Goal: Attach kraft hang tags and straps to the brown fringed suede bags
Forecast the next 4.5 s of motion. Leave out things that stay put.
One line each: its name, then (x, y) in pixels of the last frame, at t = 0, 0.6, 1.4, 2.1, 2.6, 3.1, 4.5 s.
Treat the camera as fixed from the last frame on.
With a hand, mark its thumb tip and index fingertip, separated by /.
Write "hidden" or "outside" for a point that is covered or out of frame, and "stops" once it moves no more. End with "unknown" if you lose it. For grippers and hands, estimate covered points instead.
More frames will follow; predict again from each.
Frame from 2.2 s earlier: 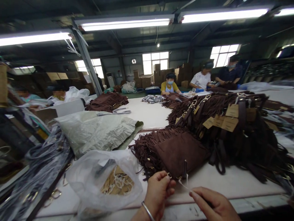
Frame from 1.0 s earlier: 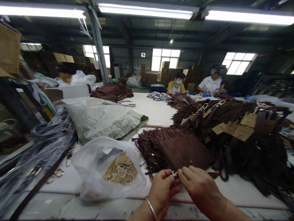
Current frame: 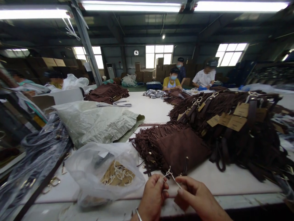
kraft hang tag with string: (182, 200) (179, 190) (176, 186) (180, 182) (180, 183) (181, 185) (186, 179)
left hand: (165, 176)/(165, 181) (176, 184)/(169, 188) (175, 189)/(171, 198) (176, 200)/(179, 200) outside/(193, 209) (181, 207)/(181, 209) (178, 219)/(177, 213)
right hand: (177, 191)/(174, 182) (180, 193)/(173, 195) (174, 187)/(172, 193) (181, 182)/(176, 185) (184, 180)/(174, 180) (186, 182)/(178, 181) (192, 183)/(187, 175)

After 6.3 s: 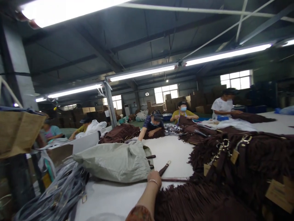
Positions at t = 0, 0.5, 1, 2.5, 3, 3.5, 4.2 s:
brown fringed suede bag: (200, 204) (200, 204) (200, 204) (200, 204) (200, 204) outside outside
brown strap with metal clasps: (163, 170) (181, 213) outside hidden hidden outside outside

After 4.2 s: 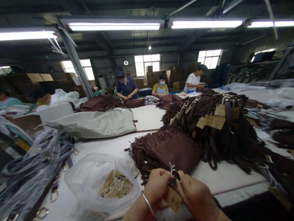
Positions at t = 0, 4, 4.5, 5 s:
brown fringed suede bag: (171, 153) (168, 141) stops
brown strap with metal clasps: (177, 179) hidden (162, 134) (189, 173)
left hand: (172, 176)/(173, 180) (136, 123)/(136, 124) (164, 133)/(163, 135) unknown

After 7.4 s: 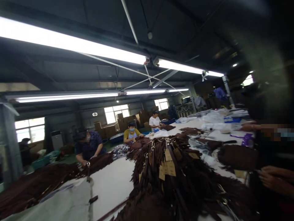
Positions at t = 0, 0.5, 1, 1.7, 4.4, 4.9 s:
brown fringed suede bag: (145, 207) (145, 207) outside outside outside outside

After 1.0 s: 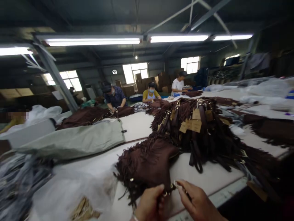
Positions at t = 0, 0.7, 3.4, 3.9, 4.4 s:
brown strap with metal clasps: (183, 190) (174, 188) hidden hidden hidden
clear plastic bag of tags: (76, 196) (76, 196) (78, 202) (77, 212) (71, 213)
left hand: (161, 188)/(164, 196) (168, 181)/(170, 190) (70, 190)/(72, 194) (74, 181)/(75, 188) (132, 195)/(136, 188)

